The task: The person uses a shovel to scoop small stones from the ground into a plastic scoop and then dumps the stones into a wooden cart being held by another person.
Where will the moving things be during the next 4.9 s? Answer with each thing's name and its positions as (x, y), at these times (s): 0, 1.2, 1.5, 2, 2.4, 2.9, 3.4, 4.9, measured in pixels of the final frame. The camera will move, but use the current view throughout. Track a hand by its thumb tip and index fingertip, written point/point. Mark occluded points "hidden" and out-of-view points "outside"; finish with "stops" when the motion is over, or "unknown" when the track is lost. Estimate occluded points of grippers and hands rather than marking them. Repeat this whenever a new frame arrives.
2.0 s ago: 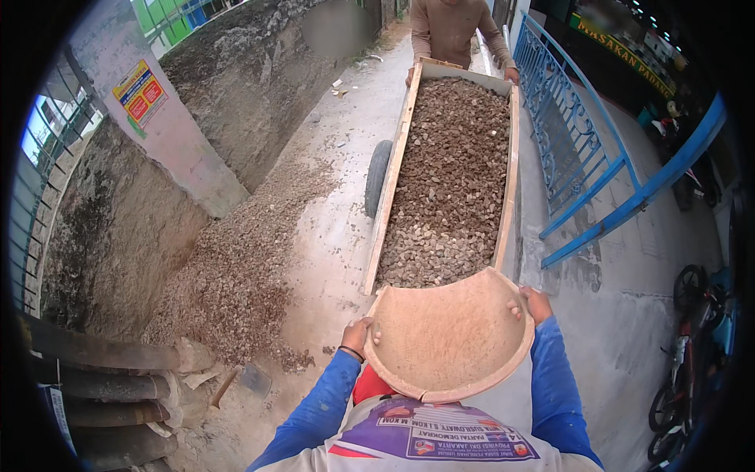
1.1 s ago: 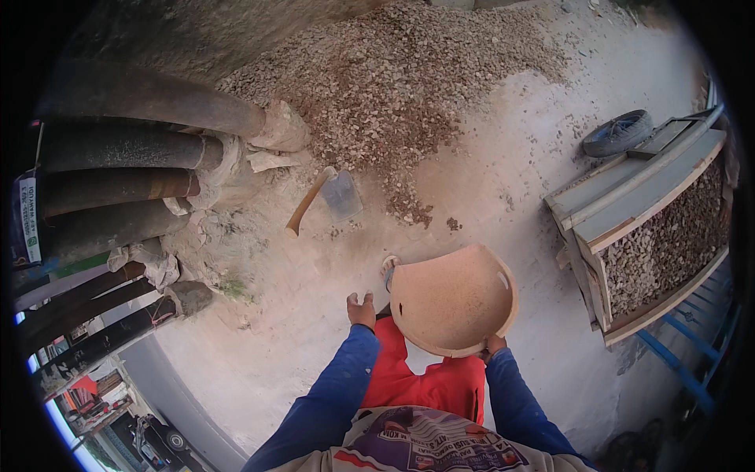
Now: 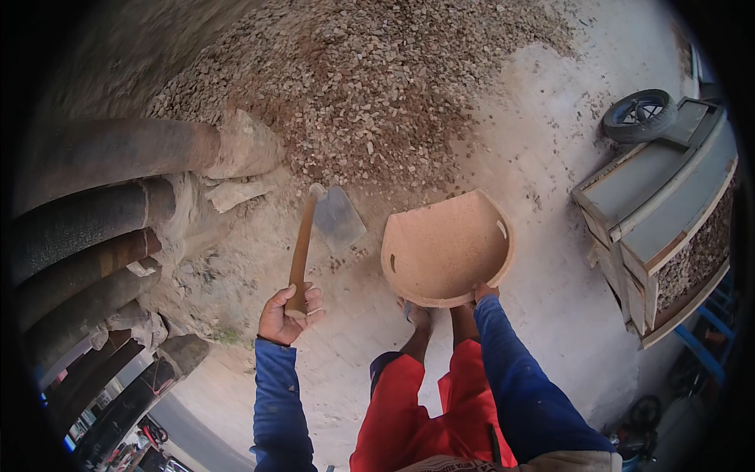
orange plastic scoop: (448, 249) (442, 222) stops
hoe-style shovel with wooden handle: (306, 242) (494, 49) (454, 60) (445, 139) (443, 228) (528, 70) (475, 104) (470, 139)
left hand: (287, 277)/(309, 280) (438, 107)/(430, 100) (391, 92)/(386, 85) (399, 185)/(389, 172) (391, 327)/(377, 317) (476, 87)/(471, 83) (415, 120)/(407, 114) (425, 166)/(421, 167)
right hand: (480, 281)/(488, 276) (481, 4)/(494, 10) (443, 23)/(457, 30) (444, 102)/(445, 108) (440, 201)/(448, 204) (510, 54)/(513, 60) (454, 82)/(455, 86) (446, 125)/(447, 129)

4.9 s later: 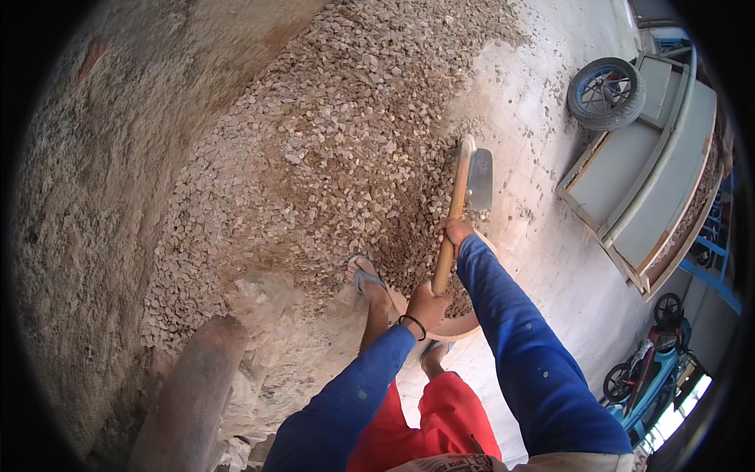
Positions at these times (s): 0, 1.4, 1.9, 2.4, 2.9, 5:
hoe-style shovel with wooden handle: (457, 212) (477, 134) (418, 212) (435, 288) (496, 340) (344, 371)
left hand: (450, 295)/(445, 293) (441, 195)/(432, 185) (404, 305)/(389, 289) (453, 374)/(438, 366) (490, 426)/(480, 422) (396, 314)/(401, 313)
right hand: (439, 223)/(442, 227) (464, 134)/(474, 140) (405, 223)/(412, 222) (428, 307)/(431, 309) (480, 376)/(483, 374) (474, 246)/(482, 252)

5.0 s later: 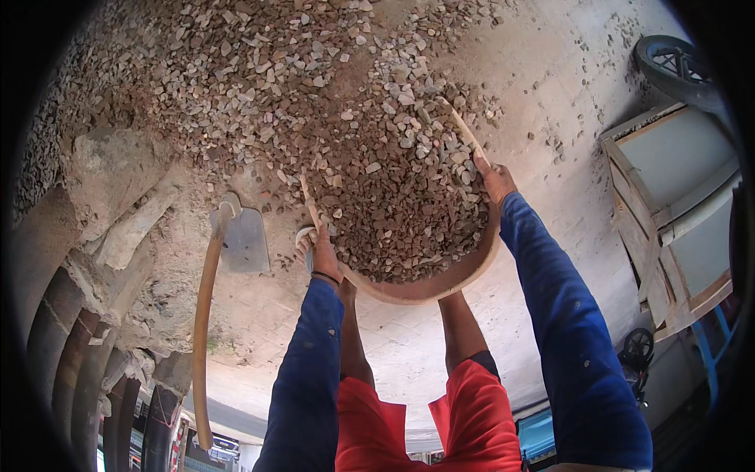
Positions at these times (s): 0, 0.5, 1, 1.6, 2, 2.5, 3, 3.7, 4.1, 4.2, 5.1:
orange plastic scoop: (401, 206) (410, 316) outside (615, 467) (655, 411) hidden hidden hidden hidden hidden hidden
left hand: (322, 223)/(333, 225) (300, 354)/(322, 354) unknown
right hand: (475, 153)/(484, 173) (507, 300)/(493, 302) outside (605, 465)/(587, 466) (639, 425)/(626, 429) (718, 347)/(711, 349) unknown

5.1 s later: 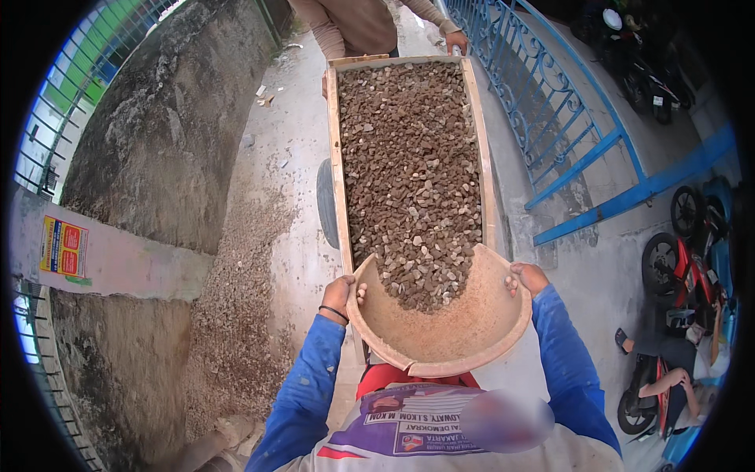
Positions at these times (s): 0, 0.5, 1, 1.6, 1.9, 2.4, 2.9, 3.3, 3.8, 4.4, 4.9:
orange plastic scoop: (439, 316) (438, 356) (437, 378) (398, 400) (340, 437) (372, 415) (372, 359) (322, 363) (369, 372) (322, 378) (327, 399)
left hand: (352, 276)/(359, 278) (356, 341)/(366, 340) (357, 381)/(361, 379) (350, 458)/(341, 442) outside outside outside outside outside outside outside
right hand: (514, 267)/(505, 267) (513, 323)/(505, 323) (516, 358)/(508, 357) (453, 371)/(453, 352) (365, 456)/(375, 441) (393, 437)/(401, 429) (388, 372)/(393, 364) (337, 375)/(342, 361) (381, 385)/(388, 375) (334, 391)/(337, 388) (336, 417)/(346, 414)

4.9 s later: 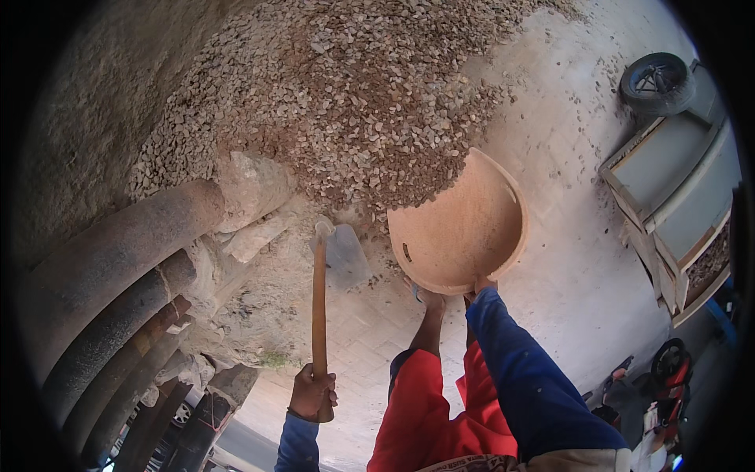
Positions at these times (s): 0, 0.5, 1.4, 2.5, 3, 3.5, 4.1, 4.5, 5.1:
hoe-style shovel with wooden handle: (321, 309) (457, 242) (424, 125) (440, 91) (418, 167) (491, 180) (421, 168) (512, 75) (420, 136)
left hand: (335, 376)/(328, 370) (455, 396)/(438, 383) (372, 209)/(361, 196) (384, 146)/(378, 135) (382, 262)/(371, 245) (436, 306)/(422, 296) (355, 274)/(347, 267) (448, 121)/(440, 111) (383, 223)/(371, 206)
right hand: (477, 268)/(486, 271) (453, 205)/(447, 215) (412, 105)/(429, 109) (431, 66)/(448, 73) (404, 160)/(409, 161) (466, 193)/(477, 191) (390, 170)/(403, 171) (499, 61)/(515, 71) (409, 132)/(431, 131)

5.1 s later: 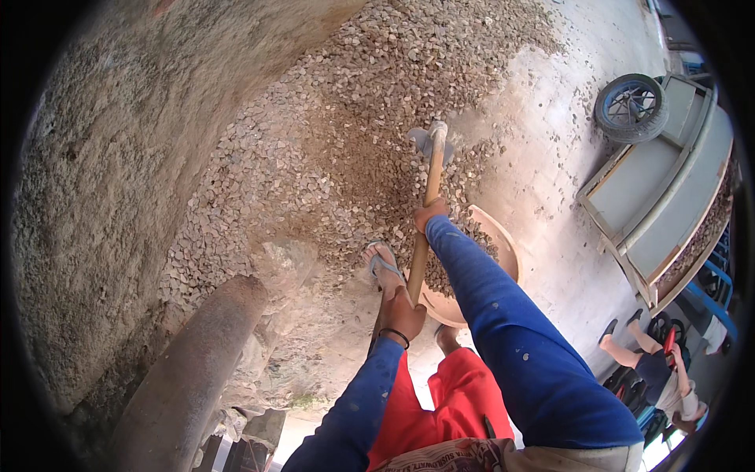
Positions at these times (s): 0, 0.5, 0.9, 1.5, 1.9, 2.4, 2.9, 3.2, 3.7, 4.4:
orange plastic scoop: (465, 267) (465, 267) (465, 267) (465, 267) (465, 267) (465, 267) (458, 261) (460, 265) (450, 266) (433, 318)
hoe-style shovel with wooden handle: (428, 212) (478, 301) (517, 201) (442, 233) (481, 289) (530, 241) (517, 173) stops
left hand: (419, 304)/(404, 290) (462, 396)/(449, 389) (450, 253)/(454, 242) (407, 322)/(401, 305) (469, 378)/(461, 368) (480, 316)/(476, 310) (457, 193)/(449, 198) (403, 286)/(406, 294) (419, 292)/(421, 294) (415, 354)/(408, 350)
right hand: (419, 209)/(436, 204) (465, 310)/(476, 303) (512, 195)/(511, 201) (431, 234)/(440, 241) (462, 300)/(475, 294) (508, 284)/(512, 272) (518, 290)/(522, 290) (524, 246)/(529, 243) (497, 235)/(500, 238) (508, 311)/(508, 312)

